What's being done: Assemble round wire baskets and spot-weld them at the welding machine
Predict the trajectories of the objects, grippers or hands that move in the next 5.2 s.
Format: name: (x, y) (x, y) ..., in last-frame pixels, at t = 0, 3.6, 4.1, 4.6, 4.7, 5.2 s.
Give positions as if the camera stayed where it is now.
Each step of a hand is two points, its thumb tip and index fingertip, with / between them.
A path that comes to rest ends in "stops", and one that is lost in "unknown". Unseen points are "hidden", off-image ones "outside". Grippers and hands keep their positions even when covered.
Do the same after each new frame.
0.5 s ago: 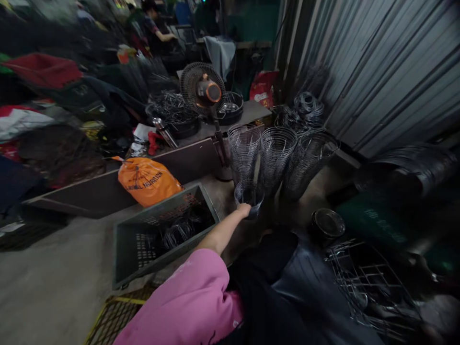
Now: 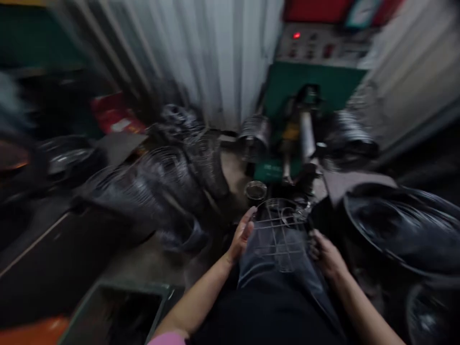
round wire grid basket: (280, 236) (279, 249) stops
left hand: (250, 223)/(253, 210) (247, 222)/(248, 220) (258, 236)/(257, 232) (258, 241)/(258, 231) (256, 242)/(257, 232) (269, 276)/(253, 234)

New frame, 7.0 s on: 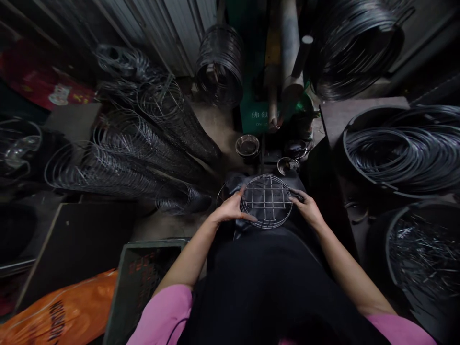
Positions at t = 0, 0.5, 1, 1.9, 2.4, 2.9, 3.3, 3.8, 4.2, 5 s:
round wire grid basket: (267, 200) (267, 202) (268, 201) (268, 200) (268, 200) (268, 201) (268, 202) (270, 161) (277, 157) (279, 159)
wire ring with crossbar: (230, 196) (212, 166) (266, 167) (268, 200) (268, 200) hidden hidden hidden hidden hidden
small metal hand tool: (296, 196) (316, 191) (308, 191) (294, 192) (295, 196) (303, 184) (319, 184) (327, 182) (304, 172) (287, 166)
left hand: (254, 221)/(249, 185) (216, 169)/(211, 157) (241, 171)/(240, 162) (251, 190)/(252, 182) (263, 221)/(249, 185) (268, 169)/(263, 163) (278, 184)/(273, 184) (265, 179)/(261, 148) (273, 171)/(274, 146) (273, 170)/(272, 145)
right hand: (288, 197)/(287, 190) (303, 186)/(299, 183) unknown

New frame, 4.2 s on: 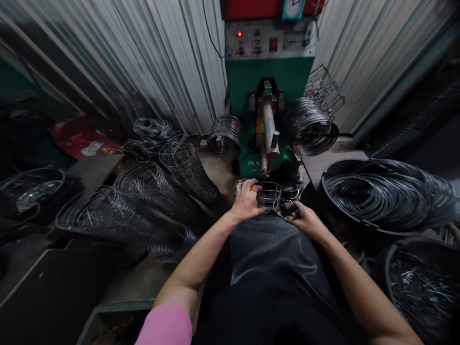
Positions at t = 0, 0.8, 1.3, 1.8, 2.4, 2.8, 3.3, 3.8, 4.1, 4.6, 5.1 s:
round wire grid basket: (267, 197) (269, 199) (267, 193) (265, 190) (264, 185) (263, 181) (263, 181) (259, 194) (269, 197) (271, 203) (268, 204)
small metal hand tool: (290, 210) (276, 205) (272, 197) (272, 189) (279, 178) (290, 199) (299, 210) (294, 228) (284, 206) (279, 204) (277, 210)
left hand: (264, 210)/(264, 189) (265, 209)/(263, 188) (263, 201)/(261, 182) (266, 191)/(261, 174) (265, 181)/(259, 166) (260, 185)/(251, 163) (255, 188)/(244, 169) (256, 205)/(242, 180) (268, 209)/(262, 185) (269, 215)/(266, 194) (267, 214)/(265, 195)
right hand: (286, 217)/(286, 211) (270, 208)/(266, 205) (269, 199)/(263, 198) (269, 188)/(265, 188) (276, 177)/(273, 178) (288, 191)/(286, 191) (300, 205)/(301, 205) (291, 226)/(289, 224) (282, 214)/(280, 206) (278, 208)/(272, 206) (274, 213)/(267, 208)

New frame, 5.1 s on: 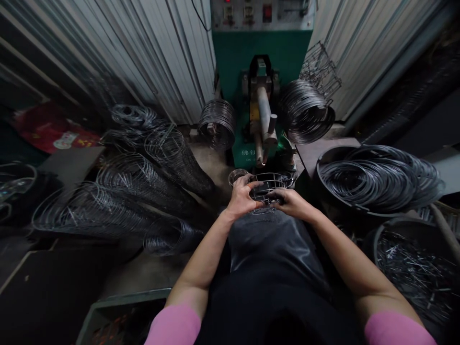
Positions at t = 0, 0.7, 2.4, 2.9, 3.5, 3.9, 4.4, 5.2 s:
round wire grid basket: (265, 193) (261, 181) (261, 172) (261, 173) (257, 169) (257, 189) (265, 188) (265, 183)
small metal hand tool: (275, 198) (270, 187) (286, 193) (294, 206) (287, 213) (269, 188) (274, 187) (270, 191)
left hand: (264, 203)/(262, 184) (260, 191)/(259, 173) (259, 172)/(254, 157) (261, 170)/(255, 157) (251, 178)/(236, 164) (253, 200)/(246, 171) (262, 198)/(260, 170) (259, 192)/(255, 166)
right hand: (271, 202)/(265, 197) (267, 188)/(261, 188) (286, 189)/(284, 187) (287, 206)/(286, 205) (284, 213)/(280, 213) (267, 196)/(266, 188) (273, 194)/(270, 188) (267, 192)/(261, 190)

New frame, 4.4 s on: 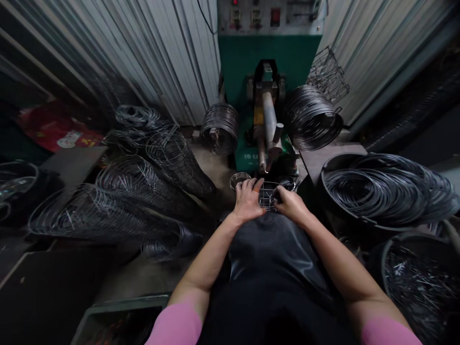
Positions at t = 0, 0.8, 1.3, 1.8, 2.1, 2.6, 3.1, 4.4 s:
round wire grid basket: (267, 197) (267, 193) (265, 188) (263, 184) (263, 180) (261, 185) (259, 191) (267, 197)
small metal hand tool: (277, 196) (273, 201) (275, 189) (281, 182) (285, 205) (296, 210) (290, 219) (276, 202)
left hand: (264, 208)/(262, 179) (261, 201)/(257, 174) (266, 190)/(258, 167) (264, 183)/(256, 162) (263, 178)/(253, 157) unknown
right hand: (276, 204)/(273, 197) (270, 202)/(263, 200) (270, 189)/(264, 189) (273, 184)/(273, 177) (283, 201)/(282, 199) (296, 204)/(295, 203) (284, 220)/(280, 217) (269, 204)/(264, 203)

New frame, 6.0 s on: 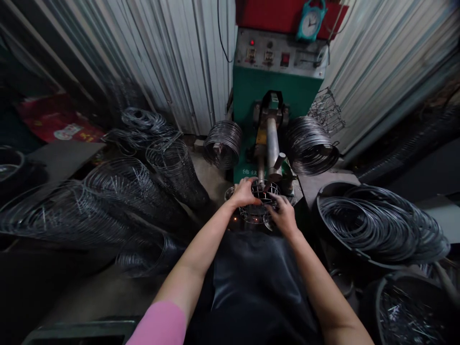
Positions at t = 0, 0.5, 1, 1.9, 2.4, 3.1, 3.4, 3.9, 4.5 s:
round wire grid basket: (259, 201) (257, 198) (260, 205) (264, 220) (260, 217) (260, 206) (257, 203) (259, 198) (256, 197)
small metal hand tool: (274, 204) (286, 238) (293, 235) (274, 217) (271, 222) (271, 207) (272, 200) (279, 226) (283, 251)
right hand: (269, 203)/(268, 197) (285, 238)/(284, 236) (294, 231)/(295, 229) (270, 224)/(269, 220) (266, 226)/(259, 220) (267, 209)/(260, 207) (267, 203)/(264, 195) (278, 220)/(277, 217) (281, 246)/(278, 244)

